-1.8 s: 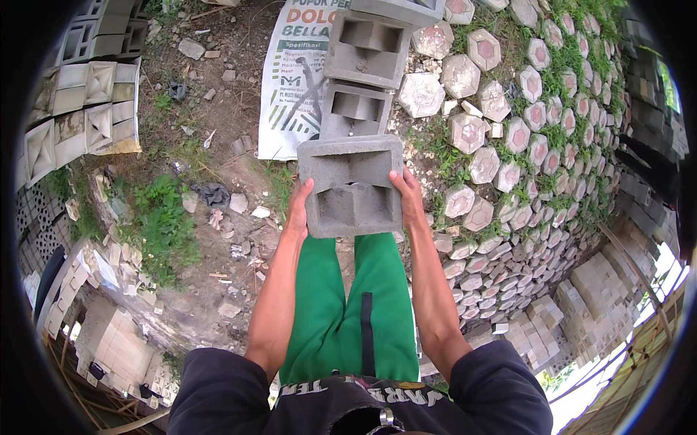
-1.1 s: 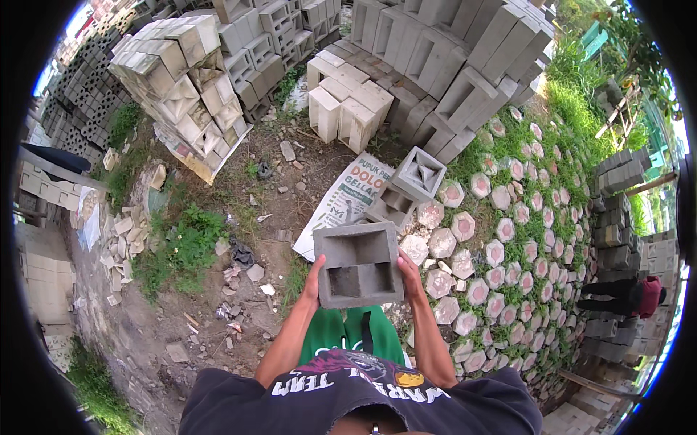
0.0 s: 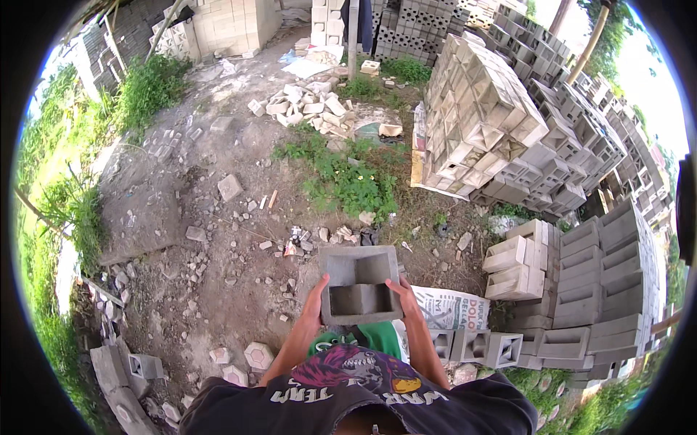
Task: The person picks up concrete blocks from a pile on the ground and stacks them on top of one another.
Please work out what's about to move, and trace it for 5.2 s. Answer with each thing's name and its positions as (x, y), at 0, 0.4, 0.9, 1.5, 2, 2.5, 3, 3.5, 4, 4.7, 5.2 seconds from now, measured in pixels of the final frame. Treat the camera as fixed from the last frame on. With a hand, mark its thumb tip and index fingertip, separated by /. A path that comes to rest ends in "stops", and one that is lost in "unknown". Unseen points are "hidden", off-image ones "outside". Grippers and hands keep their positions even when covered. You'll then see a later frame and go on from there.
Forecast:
gray concrete breeze block with curved insert: (360, 284) (309, 270) (266, 290) (205, 319) (178, 324) (144, 312) (128, 318) (114, 330) (107, 329) (122, 335) (148, 337)
left hand: (326, 276)/(341, 280) (276, 280)/(291, 278) (248, 315)/(258, 305) (194, 341)/(203, 331) (172, 346)/(179, 337) (138, 331)/(145, 325) (123, 335)/(130, 329) (111, 345)/(117, 341) (106, 344)/(112, 342) (119, 346)/(128, 348) (145, 349)/(153, 347)
right hand: (387, 282)/(386, 272) (329, 256)/(328, 244) (273, 265)/(265, 260) (205, 295)/(201, 293) (171, 302)/(173, 300) (141, 295)/(143, 294) (124, 303)/(127, 300) (109, 316)/(114, 312) (103, 320)/(107, 315) (118, 325)/(121, 320) (146, 329)/(147, 325)

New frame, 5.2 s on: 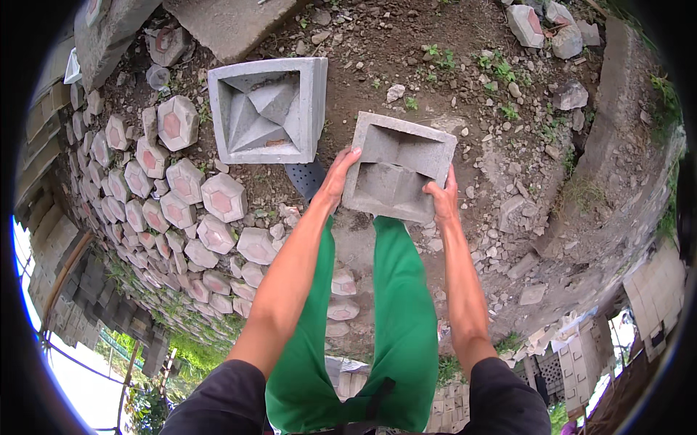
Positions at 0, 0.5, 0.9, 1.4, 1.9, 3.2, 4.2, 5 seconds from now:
gray concrete breeze block with curved insert: (399, 167) (386, 119) (365, 103) (365, 96) (363, 95) (365, 100) (372, 100) (373, 101)
left hand: (355, 151)/(363, 150) (343, 128)/(362, 130) (328, 131)/(346, 123) (334, 128)/(346, 120) (348, 118)/(346, 123) (348, 125)/(336, 126) (365, 78)/(362, 61) (362, 70)/(365, 67)
right hand: (427, 188)/(439, 158) (412, 136)/(425, 111) (392, 115)/(406, 85) (390, 102)/(402, 83) (391, 105)/(402, 88) (390, 110)/(403, 93) (378, 122)/(395, 121) (381, 125)/(390, 121)

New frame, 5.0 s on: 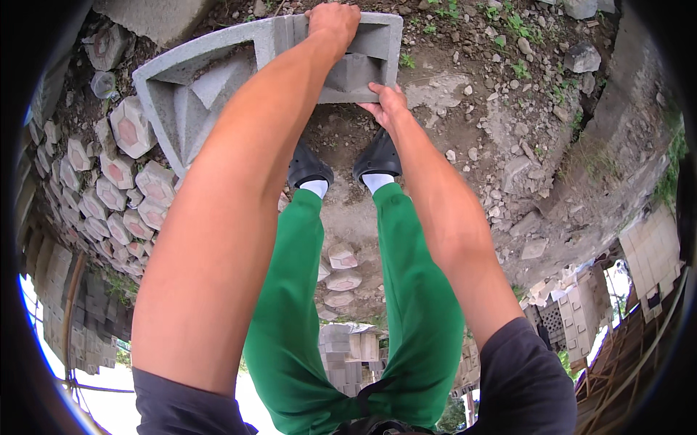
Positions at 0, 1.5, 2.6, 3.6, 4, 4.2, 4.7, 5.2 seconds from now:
left hand: (339, 22)/(342, 17) (396, 371)/(378, 358) outside (416, 417)/(416, 413) (410, 406)/(408, 403) (404, 405)/(403, 401) (383, 397)/(382, 394) (368, 390)/(368, 387)
right hand: (368, 85)/(378, 79) (449, 331)/(422, 325) outside/(449, 434) (394, 415)/(393, 409) (393, 406)/(390, 401) (390, 404)/(386, 399) (372, 397)/(369, 393) (360, 390)/(357, 386)

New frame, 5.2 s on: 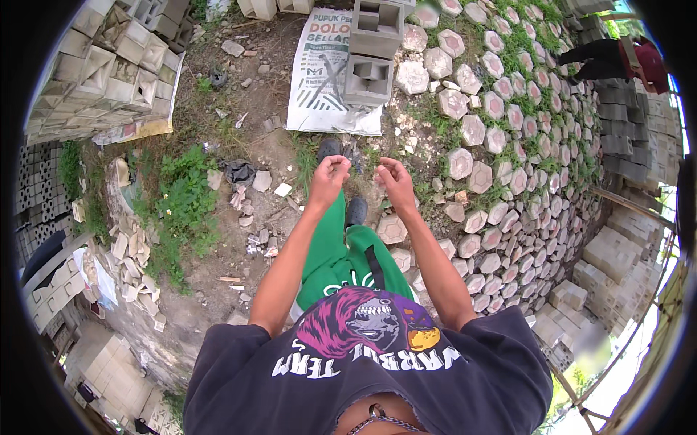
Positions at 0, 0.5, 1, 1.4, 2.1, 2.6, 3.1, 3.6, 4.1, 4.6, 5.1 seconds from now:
gray concrete breeze block with angular insert: (368, 79) (368, 79) (367, 89) (363, 91) (362, 147) (356, 165) (287, 189) (230, 246) (223, 297) (262, 334) (320, 354)
left hand: (346, 163)/(345, 161) (349, 98)/(345, 99) (351, 78)/(339, 77) (351, 80)/(342, 84) (343, 139)/(331, 138) (333, 176)/(315, 180) (253, 242)/(264, 226) (216, 311)/(222, 282) (241, 353)/(237, 330) (302, 374)/(288, 356) (365, 376)/(346, 365)
right hand: (379, 168)/(380, 161) (382, 100)/(383, 102) (381, 82)/(389, 84) (381, 84)/(384, 86) (381, 134)/(385, 129) (373, 143)/(376, 127) (287, 163)/(287, 137) (194, 207)/(210, 206) (182, 293)/(188, 269) (225, 346)/(224, 327) (289, 374)/(292, 364)

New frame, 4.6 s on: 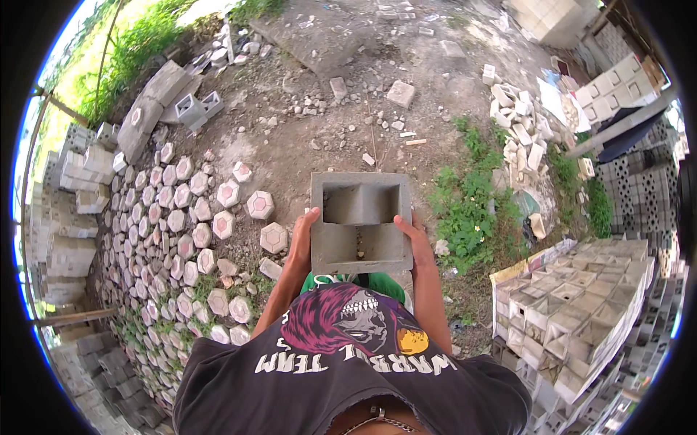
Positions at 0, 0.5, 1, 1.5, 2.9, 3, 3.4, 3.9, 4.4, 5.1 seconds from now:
gray concrete breeze block with angular insert: (362, 223) (300, 213) (272, 187) (261, 141) (201, 81) (198, 79) (193, 67) (185, 63) (182, 64) (206, 82)
left hand: (315, 212)/(332, 220) (256, 223)/(276, 220) (234, 198)/(252, 195) (227, 152)/(242, 151) (181, 89)/(190, 91) (179, 86)/(187, 87) (176, 76)/(184, 78) (170, 70)/(177, 72) (169, 70)/(175, 77) (192, 87)/(197, 92)
right hand: (397, 219)/(402, 208) (328, 196)/(328, 182) (297, 168)/(300, 161) (280, 123)/(286, 120) (212, 67)/(219, 69) (209, 65)/(217, 68) (201, 54)/(207, 57) (193, 52)/(200, 53) (188, 53)/(196, 54) (212, 76)/(217, 77)

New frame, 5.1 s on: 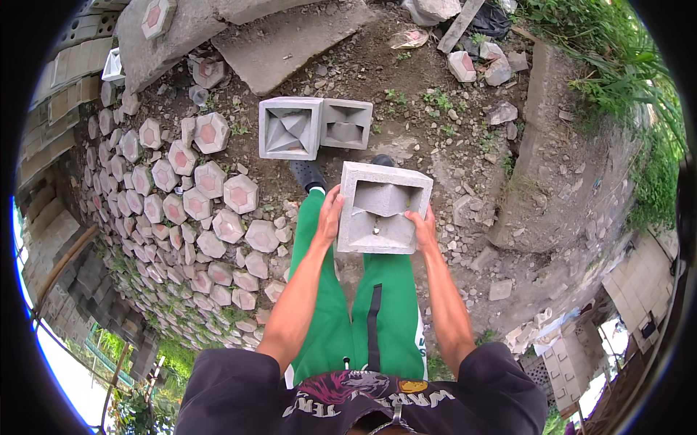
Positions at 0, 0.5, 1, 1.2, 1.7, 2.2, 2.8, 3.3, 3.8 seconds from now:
gray concrete breeze block with angular insert: (383, 209) (368, 154) (362, 136) (360, 135) (354, 131) (352, 130) stops
left hand: (340, 194)/(342, 184) (337, 161)/(347, 162) (331, 153)/(339, 149) (329, 153)/(337, 149) (323, 150)/(332, 145) (320, 151)/(329, 143) (334, 151)/(327, 142) (304, 150)/(316, 146) (283, 151)/(296, 141)
right hand: (406, 212)/(412, 197) (384, 156)/(391, 146) (378, 137)/(382, 129) (376, 137)/(380, 131) (372, 133)/(375, 126) (368, 131)/(372, 124) (366, 133)/(370, 123) (364, 133)/(371, 123) (369, 125)/(372, 117)

